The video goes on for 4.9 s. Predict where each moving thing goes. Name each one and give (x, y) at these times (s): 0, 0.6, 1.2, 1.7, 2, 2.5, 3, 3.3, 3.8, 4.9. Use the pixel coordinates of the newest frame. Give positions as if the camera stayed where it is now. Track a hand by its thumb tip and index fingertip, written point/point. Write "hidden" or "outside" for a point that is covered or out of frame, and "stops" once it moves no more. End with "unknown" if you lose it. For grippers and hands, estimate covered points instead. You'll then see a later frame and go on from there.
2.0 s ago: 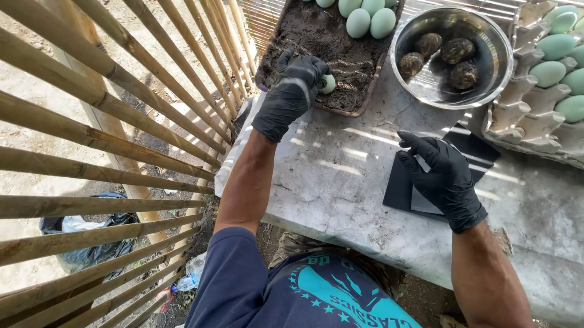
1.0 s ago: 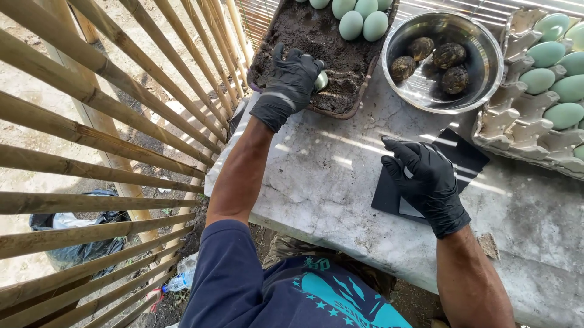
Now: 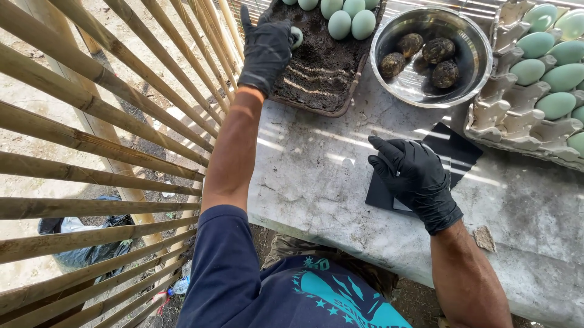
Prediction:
duck egg: (294, 37) (303, 58) (306, 69) (304, 51) (302, 50) (303, 56) (303, 59) (303, 62) hidden (308, 66)
left hand: (287, 33)/(288, 40) (291, 57)/(291, 54) (302, 69)/(295, 70) (281, 35)/(286, 49) (294, 61)/(300, 39) (318, 39)/(304, 44) (323, 49)/(302, 67) (282, 83)/(304, 54) (313, 82)/(312, 41) (301, 64)/(301, 61)

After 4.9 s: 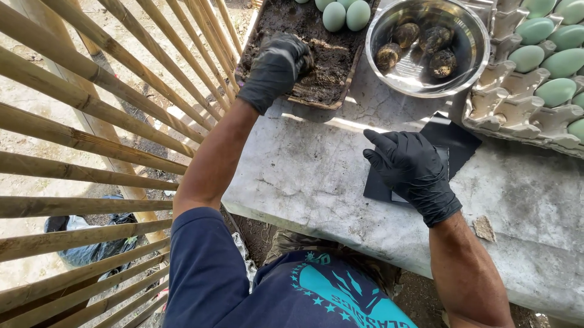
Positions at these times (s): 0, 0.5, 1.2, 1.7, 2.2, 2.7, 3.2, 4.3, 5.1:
duck egg: (304, 60) (306, 64) (305, 45) (304, 32) (301, 41) (299, 51) (305, 60) (314, 69) (298, 43)
left hand: (297, 58)/(297, 56) (308, 61)/(311, 63) (300, 74)/(302, 73) (309, 38)/(303, 15) (306, 39)/(305, 28) (298, 46)/(302, 38) (307, 54)/(304, 62) (314, 74)/(306, 64) (290, 33)/(308, 14)

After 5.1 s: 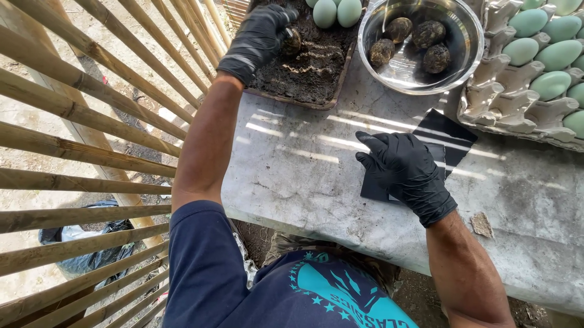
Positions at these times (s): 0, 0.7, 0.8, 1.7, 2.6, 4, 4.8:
duck egg: (289, 41) (293, 60) (294, 51) (293, 34) (283, 61) (310, 60) (306, 61)
left hand: (281, 31)/(298, 11) (297, 58)/(301, 45) (289, 44)/(289, 34) (294, 22)/(292, 20) (294, 49)/(283, 66) (321, 41)/(320, 27) (304, 54)/(307, 44)

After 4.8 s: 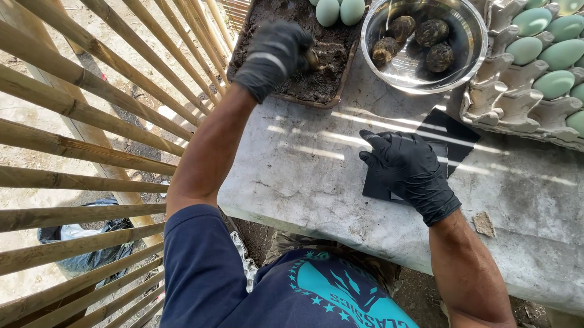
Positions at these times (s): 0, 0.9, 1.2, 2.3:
duck egg: (308, 60) (270, 45) (274, 44) (290, 81)
left hand: (306, 53)/(309, 44) (265, 45)/(266, 30) (285, 63)/(286, 15) (320, 31)/outside

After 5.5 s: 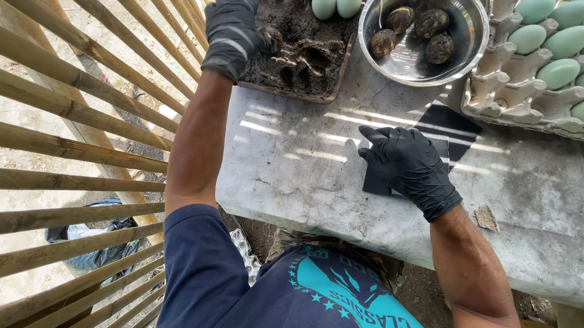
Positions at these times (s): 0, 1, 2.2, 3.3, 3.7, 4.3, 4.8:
duck egg: (269, 39) (270, 39) (282, 51) (295, 49) (293, 47) (310, 51) (310, 57)
left hand: (246, 27)/(262, 3) (249, 11)/outside (262, 57)/(282, 27) (287, 44)/(297, 29) (291, 54)/(297, 29) (318, 53)/(309, 37) (306, 62)/(312, 45)
right hand: (362, 152)/(373, 158) (363, 151)/(362, 129) (361, 153)/(359, 130) (364, 154)/(359, 130) (363, 154)/(359, 138) (365, 152)/(368, 147) (360, 154)/(370, 131)

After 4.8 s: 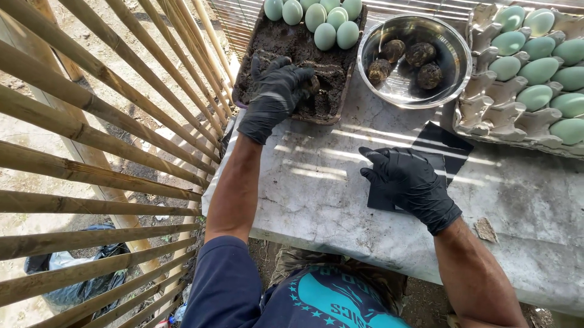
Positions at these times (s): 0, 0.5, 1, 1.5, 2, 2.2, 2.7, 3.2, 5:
duck egg: (309, 85) (311, 85) (310, 85) (307, 82) (306, 77) (311, 84) (315, 99) (307, 89) (288, 84)
left hand: (306, 89)/(311, 74) (317, 80)/(315, 72) (300, 84)/(311, 75) (308, 82)/(308, 68) (315, 77)/(303, 67) (304, 73)/(305, 69) (323, 91)/(314, 91) (306, 81)/(288, 54) (287, 72)/(285, 59)

